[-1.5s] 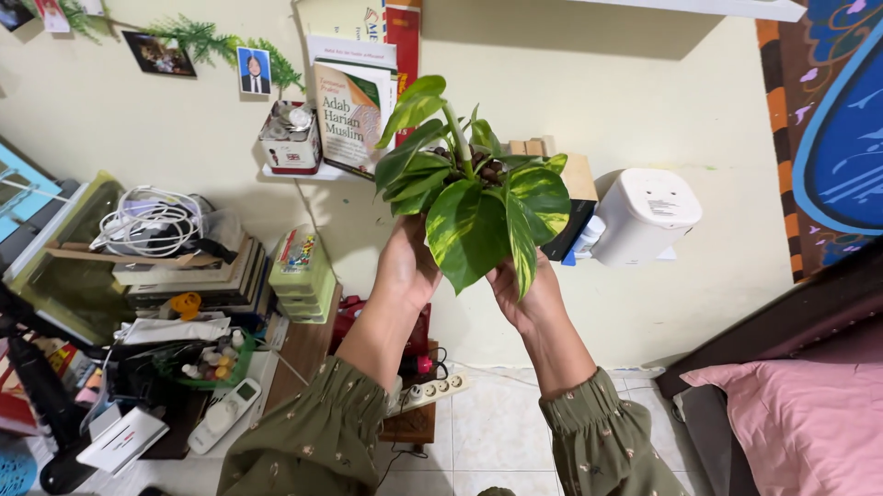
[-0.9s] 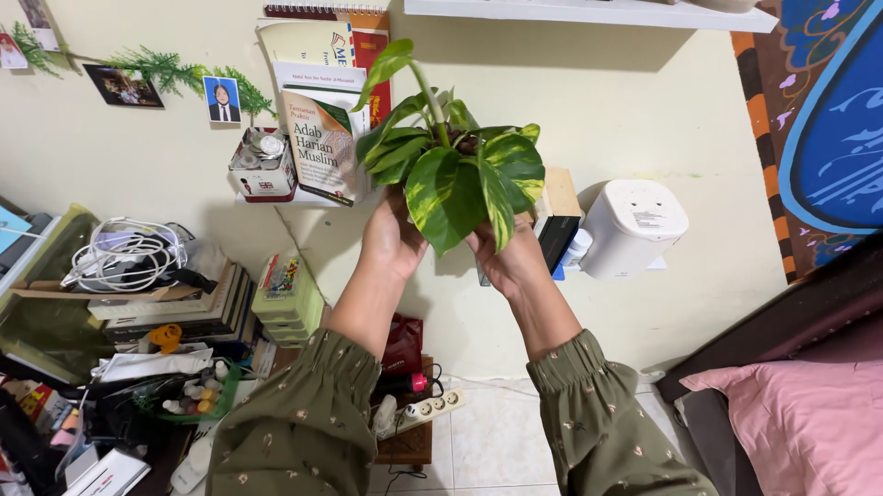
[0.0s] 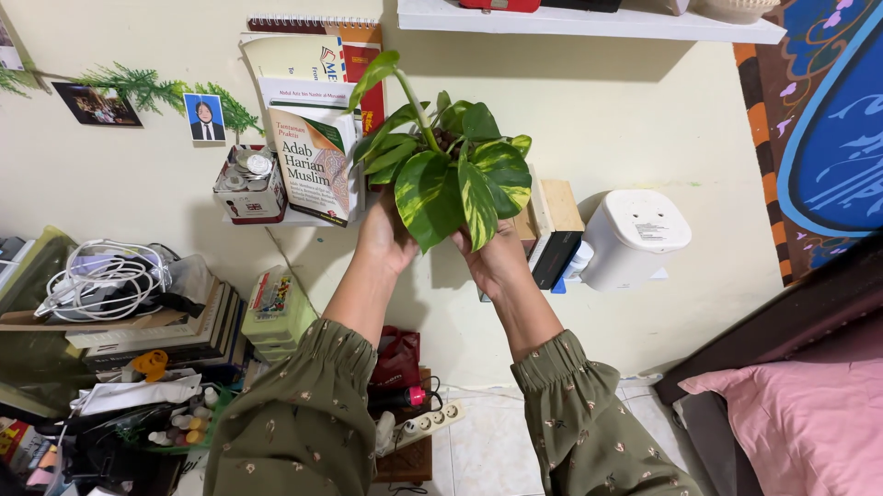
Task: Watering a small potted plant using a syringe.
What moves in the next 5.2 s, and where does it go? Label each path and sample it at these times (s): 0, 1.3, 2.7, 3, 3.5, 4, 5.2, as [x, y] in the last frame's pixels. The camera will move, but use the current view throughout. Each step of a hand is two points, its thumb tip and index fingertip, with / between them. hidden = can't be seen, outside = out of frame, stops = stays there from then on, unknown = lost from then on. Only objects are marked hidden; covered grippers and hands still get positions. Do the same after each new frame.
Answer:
small potted pothos plant: [444, 168] [443, 167] [471, 157] stops
left hand: [391, 179]/[418, 175] [391, 169]/[419, 167] [434, 170]/[436, 165] [499, 105]/[509, 91] [489, 95]/[512, 73] [490, 88]/[489, 88] [479, 69]/[481, 63]
right hand: [467, 209]/[463, 204] [464, 203]/[460, 195] [548, 147]/[542, 137] [543, 81]/[530, 73] [531, 79]/[517, 75] [513, 92]/[510, 88] [525, 81]/[515, 74]

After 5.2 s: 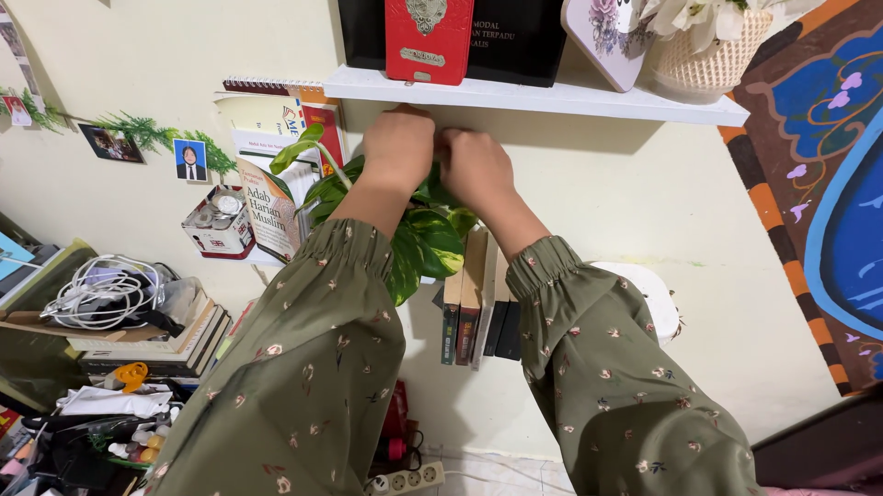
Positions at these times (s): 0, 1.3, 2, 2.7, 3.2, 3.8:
right hand: [448, 156]/[441, 149] [450, 168]/[450, 145] [451, 155]/[442, 145] [445, 147]/[457, 116] [449, 145]/[454, 125] [450, 148]/[456, 100]

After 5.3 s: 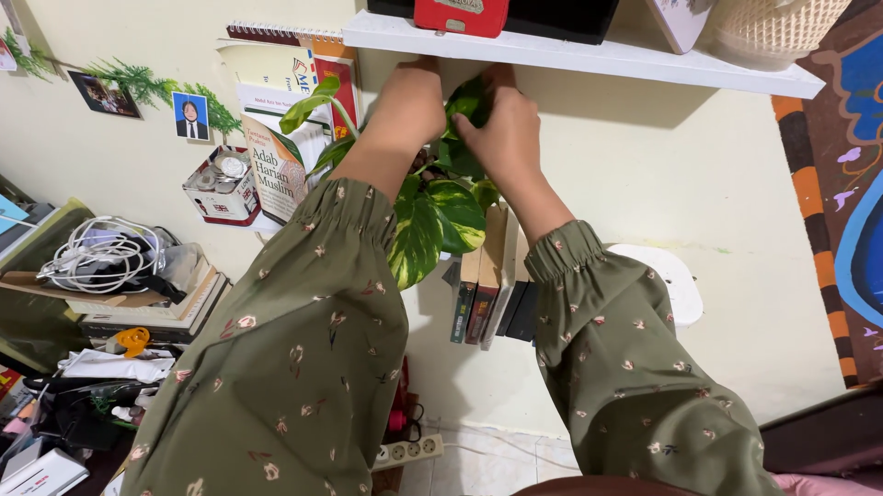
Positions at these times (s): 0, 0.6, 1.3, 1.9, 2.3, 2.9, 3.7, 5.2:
left hand: [428, 115]/[427, 103] [425, 113]/[427, 96] [436, 116]/[420, 72] [424, 105]/[437, 95] [360, 100]/[380, 88] [266, 152]/[253, 131] [280, 167]/[300, 164] [300, 186]/[262, 166]
right hand: [457, 117]/[480, 92] [462, 107]/[475, 96] [457, 114]/[473, 93] [506, 105]/[504, 95] [461, 120]/[457, 117] [378, 140]/[365, 124] [333, 124]/[344, 110] [325, 124]/[336, 144]

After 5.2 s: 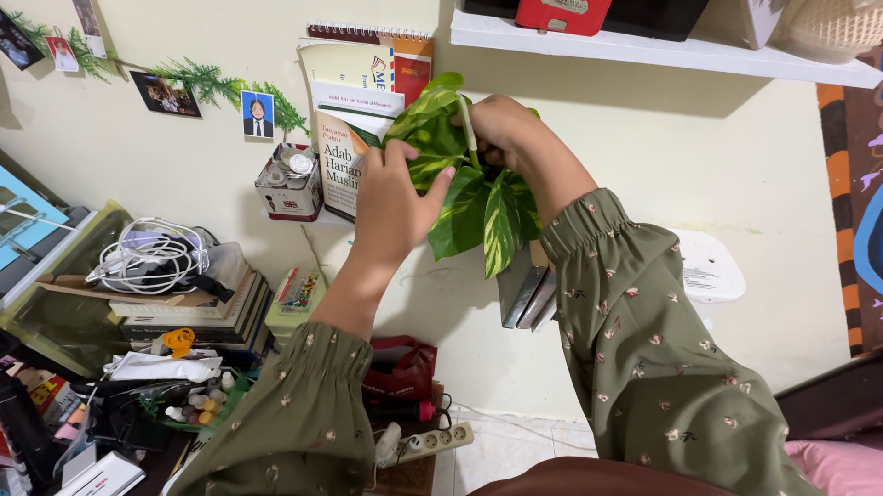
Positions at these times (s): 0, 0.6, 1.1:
left hand: [449, 173]/[412, 154] [445, 178]/[410, 158] [407, 155]/[407, 154]
right hand: [455, 115]/[469, 134] [455, 134]/[482, 106] [462, 129]/[478, 98]

